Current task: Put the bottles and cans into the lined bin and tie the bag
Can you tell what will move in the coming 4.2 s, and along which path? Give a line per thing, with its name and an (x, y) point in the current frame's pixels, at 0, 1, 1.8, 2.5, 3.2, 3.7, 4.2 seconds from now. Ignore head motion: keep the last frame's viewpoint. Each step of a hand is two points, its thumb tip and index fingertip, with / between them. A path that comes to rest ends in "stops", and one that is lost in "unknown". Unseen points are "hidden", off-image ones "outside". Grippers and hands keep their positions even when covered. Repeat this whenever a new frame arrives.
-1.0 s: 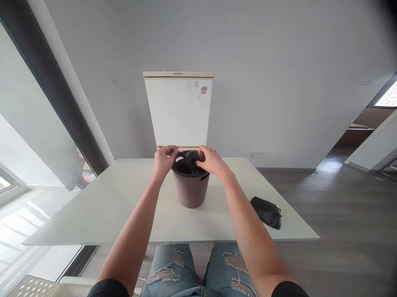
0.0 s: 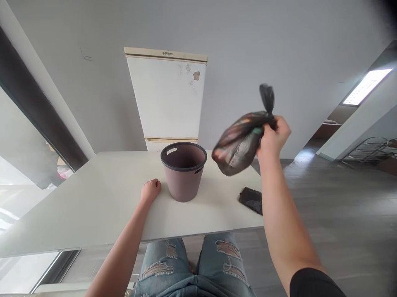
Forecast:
filled black trash bag: (203, 154) (240, 167) (246, 176) stops
empty black bin liner: (251, 200) (251, 200) (251, 200) (228, 195) (189, 206) (201, 216) (184, 194)
left hand: (158, 183)/(159, 188) (158, 183)/(159, 188) (158, 183)/(159, 188) (152, 186)/(158, 189) (175, 194)/(180, 201) (165, 189)/(172, 191) (118, 186)/(123, 185)

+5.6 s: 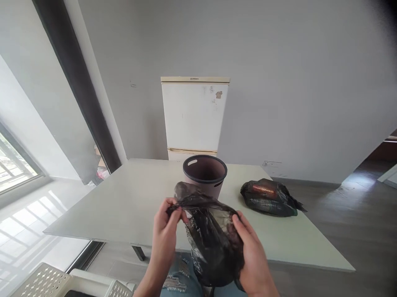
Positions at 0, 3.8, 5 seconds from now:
empty black bin liner: (211, 235) (205, 205) (210, 187)
left hand: (179, 204)/(178, 208) (185, 285)/(198, 273) (192, 207)/(193, 205)
right hand: (235, 215)/(229, 211) (199, 183)/(198, 185) (224, 177)/(221, 181)

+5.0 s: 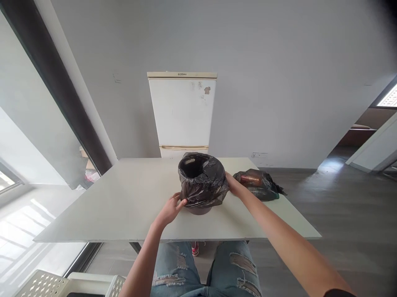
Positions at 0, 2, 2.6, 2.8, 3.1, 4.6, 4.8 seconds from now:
mauve plastic waste bin: (200, 190) (200, 190) (199, 185) (203, 167) (235, 155) (245, 162) (245, 162)
filled black trash bag: (257, 184) (257, 184) (257, 184) (257, 184) (257, 184) (212, 181) (208, 180)
empty black bin liner: (202, 180) (202, 184) (200, 181) (205, 163) (234, 149) (248, 155) (248, 155)
left hand: (187, 199)/(188, 197) (184, 184)/(186, 187) (172, 178)/(183, 179) (173, 178)/(182, 182) (175, 178)/(184, 184) (190, 188)/(188, 191) (194, 192)/(194, 186)
right hand: (215, 169)/(212, 174) (190, 180)/(190, 173) (211, 184)/(207, 179) (217, 164)/(213, 157) (239, 154)/(237, 144) (208, 193)/(208, 189) (202, 193)/(200, 186)

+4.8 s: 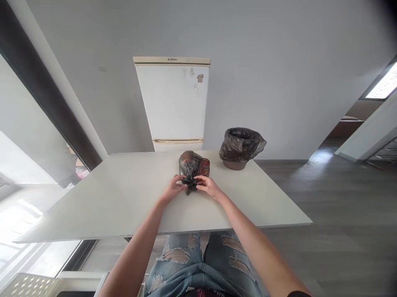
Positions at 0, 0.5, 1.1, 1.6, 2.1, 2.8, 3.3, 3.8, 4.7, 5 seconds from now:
filled black trash bag: (194, 168) (194, 170) (195, 172) (195, 176) (194, 179) (193, 174) (190, 177) (188, 176) (185, 178) (189, 177)
left hand: (187, 185)/(187, 179) (181, 179)/(180, 180) (176, 174)/(176, 178) (177, 176)/(177, 171) (187, 184)/(186, 184) (180, 178)/(180, 175) (166, 174)/(168, 178) (157, 179)/(153, 176) unknown
right hand: (195, 186)/(193, 178) (200, 183)/(197, 181) (204, 177)/(202, 176) (208, 180)/(207, 184) (196, 188)/(194, 182) (203, 177)/(205, 176) (206, 177)/(205, 181) (214, 176)/(213, 178) (205, 184)/(205, 187) (201, 185)/(201, 188)

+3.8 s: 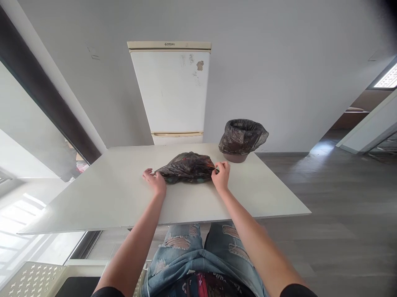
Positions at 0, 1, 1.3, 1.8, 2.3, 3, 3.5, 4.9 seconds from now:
filled black trash bag: (188, 168) (186, 169) (189, 168) (192, 171) (194, 179) stops
clear bottle with teal cap: hidden hidden hidden (199, 177) (199, 178) (202, 175) (209, 176) (130, 160)
right hand: (214, 169)/(213, 171) (205, 177)/(205, 180) (201, 177)/(201, 181) (203, 179)/(207, 189) (198, 183)/(202, 186) (203, 176)/(202, 174) (233, 163)/(228, 165) (192, 184)/(188, 181)

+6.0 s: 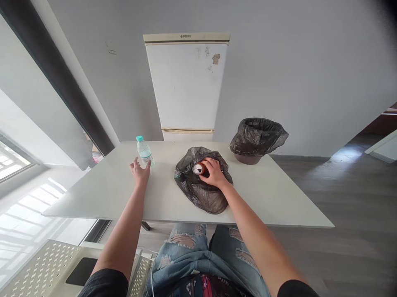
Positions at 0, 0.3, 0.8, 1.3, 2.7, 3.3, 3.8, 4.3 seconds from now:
orange soda can: (200, 169) (206, 166) (208, 166) (191, 151) (166, 159) stops
clear bottle with teal cap: hidden hidden hidden hidden hidden (199, 177) (201, 172) (206, 168)
left hand: (149, 162)/(138, 157) (144, 161)/(140, 157) (201, 169)/(199, 163) (193, 154)/(184, 143) (189, 170)/(185, 169) (181, 167)/(179, 172) (182, 168)/(180, 172) (177, 165)/(180, 163)
right hand: (200, 175)/(199, 163) (204, 171)/(204, 159) (204, 175)/(207, 159) (202, 178)/(202, 159) (201, 175)/(200, 165) (205, 173)/(201, 174) (201, 177)/(196, 169) (218, 160)/(209, 155)

